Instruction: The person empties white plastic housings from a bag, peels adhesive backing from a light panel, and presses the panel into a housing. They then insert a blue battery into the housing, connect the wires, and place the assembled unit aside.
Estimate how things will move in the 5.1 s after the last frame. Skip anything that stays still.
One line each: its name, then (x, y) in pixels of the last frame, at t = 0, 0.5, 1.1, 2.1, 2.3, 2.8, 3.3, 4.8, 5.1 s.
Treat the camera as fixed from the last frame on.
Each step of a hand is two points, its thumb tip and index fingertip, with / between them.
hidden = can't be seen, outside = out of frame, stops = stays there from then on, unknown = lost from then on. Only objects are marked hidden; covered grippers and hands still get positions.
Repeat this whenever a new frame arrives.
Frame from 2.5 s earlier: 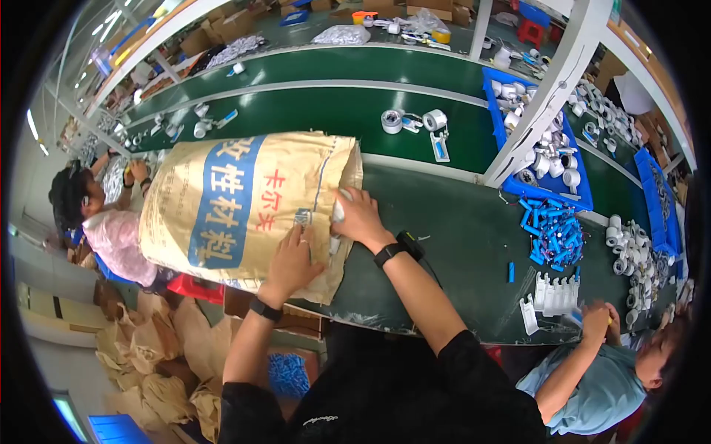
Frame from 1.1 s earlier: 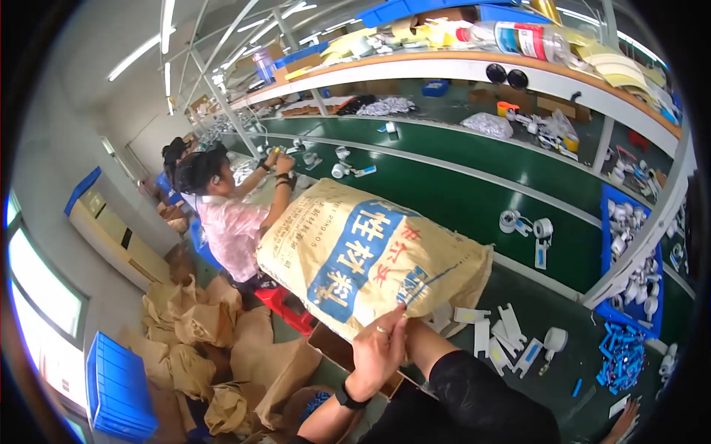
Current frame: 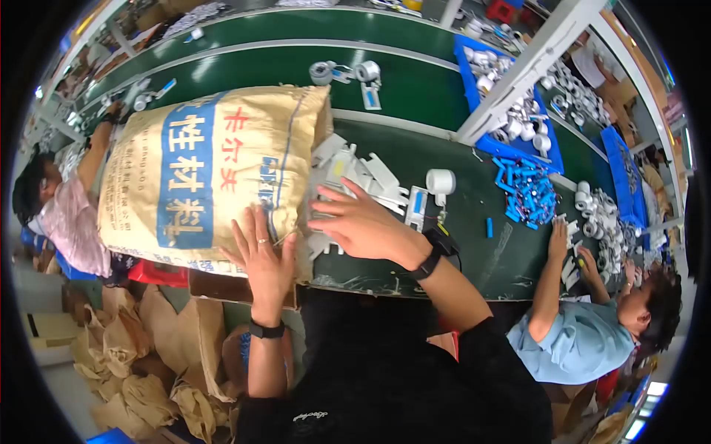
white lamp head wired to battery housing: (439, 184) (445, 186) (456, 177) (461, 173) (460, 173) (450, 161) (456, 159) (427, 86) (420, 81)
white plastic housing: hidden (291, 247) hidden (346, 266) (346, 246) (325, 220) (310, 220) (318, 226) (332, 233)
left hand: (289, 234)/(258, 209) (251, 199)/(232, 184) (375, 222)/(372, 206) (349, 269)/(364, 250) (355, 256)/(361, 233) (324, 222)/(329, 213) (312, 225)/(317, 214) (325, 233)/(327, 222) (345, 240)/(325, 192)
right hand: (334, 234)/(315, 227) (443, 191)/(461, 171) (463, 201)/(470, 198) (471, 198)/(466, 197) (468, 197)/(464, 196) (445, 176)/(440, 175) (440, 180)/(435, 178) (413, 90)/(418, 97) (388, 181)/(393, 165)

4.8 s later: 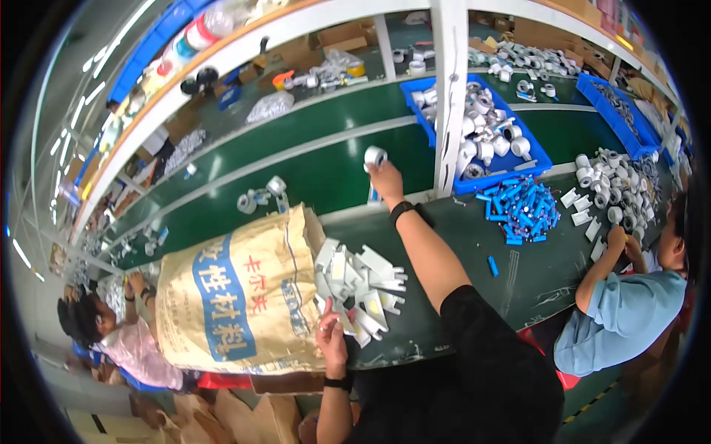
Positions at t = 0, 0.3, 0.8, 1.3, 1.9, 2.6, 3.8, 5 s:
white lamp head wired to battery housing: (375, 161) (354, 182) stops
white plastic housing: hidden hidden (414, 260) (523, 273) (492, 250) stops
white plastic housing: (339, 316) (340, 323) (375, 322) (425, 315) (415, 321) (497, 296) (463, 305) (457, 314)
left hand: (340, 324)/(338, 315) (347, 330)/(320, 297) (372, 332)/(360, 302) (414, 319)/(415, 295) (409, 323)/(412, 299) (492, 295)/(489, 283) (470, 303)/(470, 287) (448, 312)/(455, 294)
right hand: (371, 166)/(379, 168) (373, 265)/(372, 250) (430, 266)/(420, 265) (529, 288)/(532, 293) (427, 340)/(423, 336) (528, 311)/(528, 310) (483, 317)/(487, 307) (459, 334)/(457, 328)

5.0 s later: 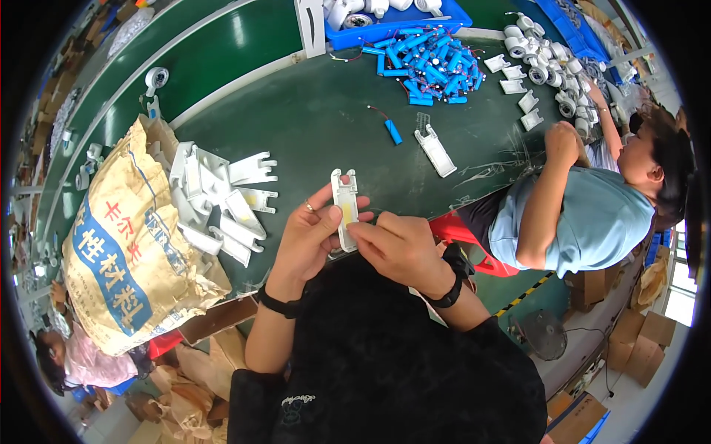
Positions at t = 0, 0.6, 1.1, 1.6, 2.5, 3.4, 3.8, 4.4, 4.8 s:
white lamp head wired to battery housing: hidden (431, 152) (431, 152) (431, 152) (422, 146) (350, 177) (299, 155) (301, 150) (304, 146)
white plastic housing: (435, 151) (435, 151) (435, 151) (435, 151) (435, 151) (435, 151) (385, 133) (416, 135) (432, 132)
white plastic housing: (347, 209) (369, 214) (380, 210) (461, 196) (479, 139) stops
left hand: (337, 205)/(346, 178) (358, 206)/(369, 186) (365, 203)/(374, 185) (456, 192)/(456, 177) (362, 141)/(345, 118) (285, 143)/(281, 107) (272, 101)/(278, 76) (264, 101)/(272, 81) (316, 163)/(288, 137)
right hand: (359, 235)/(352, 229) (412, 203)/(415, 192) (387, 228)/(383, 219) (507, 208)/(498, 208) (462, 207)/(467, 218) (360, 190)/(380, 153) (404, 133)/(377, 117) (410, 167)/(408, 160) (387, 155)/(396, 134)

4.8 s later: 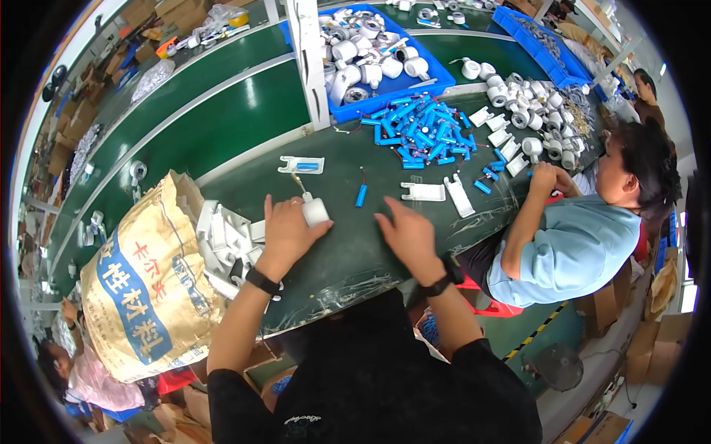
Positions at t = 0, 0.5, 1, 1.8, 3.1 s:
white lamp head wired to battery housing: (314, 211) (294, 206) (281, 194) stops
white plastic housing: (423, 192) (421, 191) (451, 199) stops
white plastic housing: hidden hidden hidden (216, 213) (296, 279)
left hand: (325, 225)/(300, 202) (309, 217)/(286, 195) (233, 209)/(213, 189) (235, 226)/(225, 207) (291, 277)/(293, 252)
right hand: (385, 216)/(392, 197) (419, 199)/(439, 198) (350, 218)/(343, 238) (295, 260)/(290, 262) (323, 280)/(311, 276)

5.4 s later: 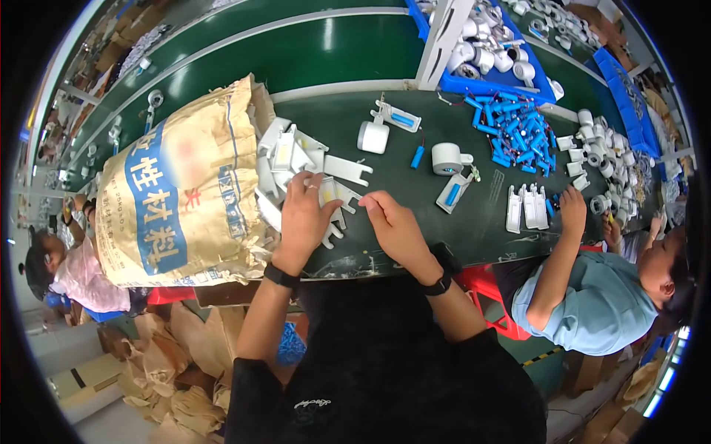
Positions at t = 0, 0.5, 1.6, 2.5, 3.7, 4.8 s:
white plastic housing: (325, 198) (366, 207) (374, 233) (495, 212) (508, 209) (508, 209)
white plastic housing: hidden hidden (307, 229) (307, 229) (335, 250) (381, 244)
left hand: (331, 201)/(318, 177) (341, 216)/(337, 213) (363, 235)/(366, 208) (486, 217)/(476, 202) (335, 265)/(327, 219) (375, 242)/(383, 214)
right hand: (372, 205)/(367, 201) (369, 209)/(369, 213) (385, 259)/(379, 253) (501, 257)/(505, 253) (352, 258)/(353, 271) (397, 253)/(399, 245)

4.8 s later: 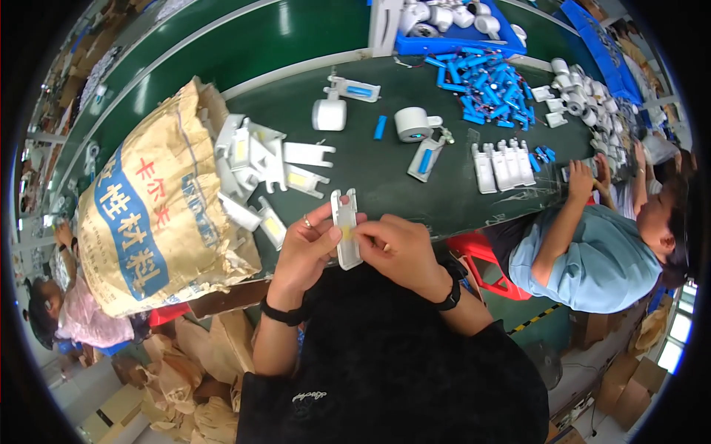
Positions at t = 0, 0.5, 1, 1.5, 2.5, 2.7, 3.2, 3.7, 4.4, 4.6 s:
white plastic housing: (347, 230) (468, 173) stops
white plastic housing: (308, 153) (308, 153) (307, 159) (307, 204) (324, 219) (331, 217) (442, 180) (460, 175) stops
white plastic housing: (270, 223) (270, 223) (270, 223) (270, 223) (270, 223) (270, 223) (270, 223) (270, 223) (264, 217) (303, 228)
left hand: (338, 230)/(344, 198) (440, 199)/(429, 175) (301, 169)/(305, 142) (295, 194)/(301, 164) (314, 211)/(323, 188) (319, 211)/(328, 188) (437, 191)/(424, 173) (458, 192)/(444, 169) (270, 262)/(285, 239) (281, 265)/(296, 258)
right hand: (366, 237)/(364, 229) (496, 225)/(491, 225) (408, 203)/(412, 233) (369, 229)/(366, 211) (344, 246)/(336, 239) (347, 238)/(342, 231) (480, 233)/(479, 228) (489, 232)/(481, 236) (347, 242)/(345, 233) (341, 224)/(332, 212)

